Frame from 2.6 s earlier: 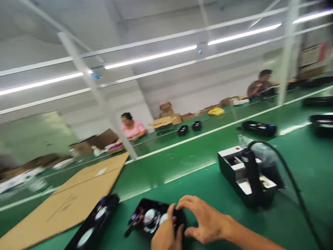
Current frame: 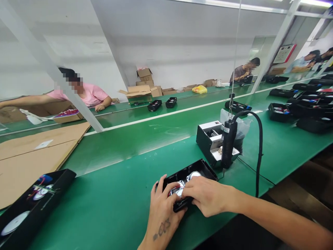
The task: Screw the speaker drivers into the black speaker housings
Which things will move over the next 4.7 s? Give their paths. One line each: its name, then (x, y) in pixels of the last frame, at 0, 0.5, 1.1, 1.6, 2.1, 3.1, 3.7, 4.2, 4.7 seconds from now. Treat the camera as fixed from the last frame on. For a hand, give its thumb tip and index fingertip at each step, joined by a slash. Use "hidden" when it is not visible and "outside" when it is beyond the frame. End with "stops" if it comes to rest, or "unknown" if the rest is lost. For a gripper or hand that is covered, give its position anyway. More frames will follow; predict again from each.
black speaker housing with two drivers: (186, 186) (182, 180) (183, 181) (183, 181) (183, 180) (184, 179) (184, 187) (186, 189) hidden
black corded electric screwdriver: (228, 143) (228, 143) (228, 143) (228, 143) (228, 143) (228, 143) (228, 143) (241, 143) (253, 125)
left hand: (180, 205)/(183, 200) (181, 190)/(170, 189) (181, 191)/(170, 191) (181, 191)/(171, 191) (181, 190)/(172, 190) (182, 191)/(171, 190) (178, 202)/(176, 200) (178, 203)/(178, 203) unknown
right hand: (195, 203)/(183, 202) (183, 189)/(178, 183) (183, 189)/(179, 184) (181, 192)/(175, 183) (181, 192)/(173, 184) (181, 189)/(172, 183) (233, 147)/(239, 137) (228, 149)/(230, 142) (229, 134)/(232, 127)

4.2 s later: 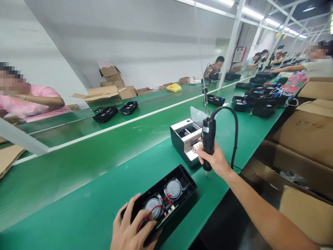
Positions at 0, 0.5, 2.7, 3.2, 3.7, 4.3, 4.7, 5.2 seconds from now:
black speaker housing with two drivers: (162, 203) hidden (156, 206) (159, 205) (162, 204) (163, 205) (162, 201) (162, 204)
black corded electric screwdriver: (208, 142) (213, 124) (162, 194) (157, 189) (152, 185) (194, 170) (217, 149) (214, 153)
right hand: (198, 149)/(200, 141) (195, 135)/(199, 126) (131, 228)/(133, 208) unknown

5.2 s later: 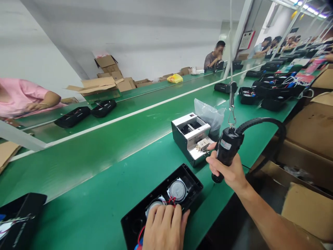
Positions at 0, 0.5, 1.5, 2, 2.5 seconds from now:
black corded electric screwdriver: (225, 154) (238, 117) (216, 163) (208, 175) (199, 191)
right hand: (207, 158)/(208, 151) (214, 119)/(221, 116) (190, 178)/(191, 164) (178, 193)/(182, 184) (169, 212)/(176, 194)

